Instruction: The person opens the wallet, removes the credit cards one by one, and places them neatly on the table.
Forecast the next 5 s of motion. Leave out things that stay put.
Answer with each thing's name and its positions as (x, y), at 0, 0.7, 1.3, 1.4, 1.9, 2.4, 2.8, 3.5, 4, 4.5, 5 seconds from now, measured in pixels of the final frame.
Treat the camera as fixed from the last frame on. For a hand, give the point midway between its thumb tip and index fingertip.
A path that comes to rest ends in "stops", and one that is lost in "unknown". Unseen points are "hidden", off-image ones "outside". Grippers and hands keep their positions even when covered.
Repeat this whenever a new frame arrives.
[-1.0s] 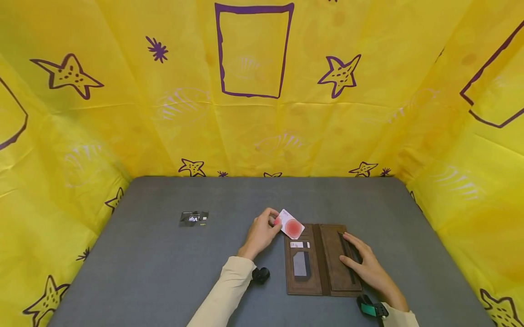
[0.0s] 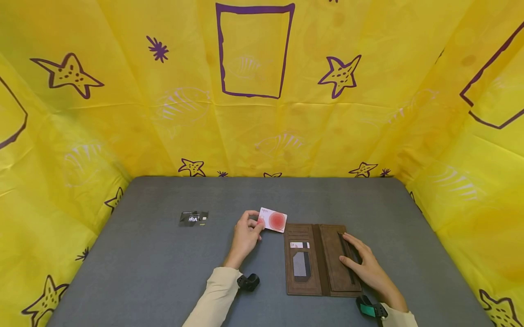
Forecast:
white card with red circles: (273, 220) (247, 216) (235, 216) (232, 216) (225, 218) stops
left hand: (258, 221) (233, 219) (219, 218) (216, 219) (209, 221) (208, 222) (208, 222) (214, 221) (222, 223) (238, 224) (250, 228)

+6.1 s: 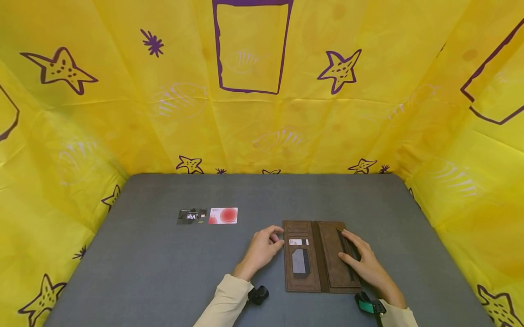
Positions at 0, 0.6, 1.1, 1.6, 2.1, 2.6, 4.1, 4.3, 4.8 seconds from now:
left hand: (280, 239) (287, 246) (287, 245) (289, 244) (291, 243) stops

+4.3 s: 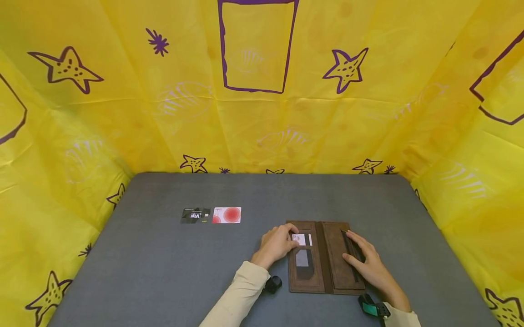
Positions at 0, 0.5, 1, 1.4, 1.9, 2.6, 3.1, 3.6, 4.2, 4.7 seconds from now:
white card with black magnetic stripe: (303, 243) (302, 243) (302, 243) (302, 243) (303, 241) (302, 239) (301, 232) (300, 230) (290, 225) (279, 223)
left hand: (296, 240) (297, 241) (295, 242) (295, 241) (297, 237) (295, 235) (292, 224) (291, 222) (277, 221) (266, 223)

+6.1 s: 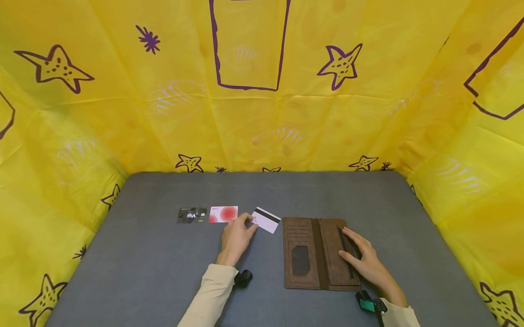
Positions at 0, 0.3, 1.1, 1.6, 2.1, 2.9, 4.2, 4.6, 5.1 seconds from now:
white card with black magnetic stripe: (266, 220) (265, 220) (257, 215) stops
left hand: (252, 224) (254, 224) (246, 222) (244, 219) stops

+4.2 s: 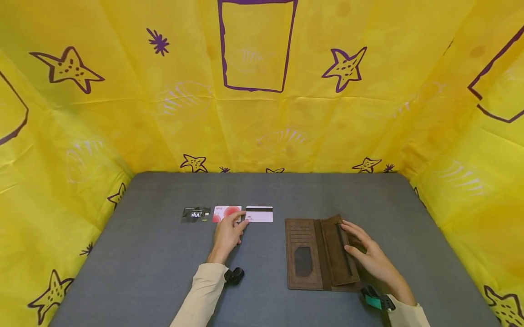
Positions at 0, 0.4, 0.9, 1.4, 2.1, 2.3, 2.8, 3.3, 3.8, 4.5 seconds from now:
left hand: (244, 219) (244, 218) (244, 217) (243, 217) (243, 217) (243, 217) (247, 219) (272, 224) (293, 227) (298, 228)
right hand: (342, 237) (331, 235) (312, 237) (300, 242) (325, 236) (331, 236) (338, 237) (338, 242) stops

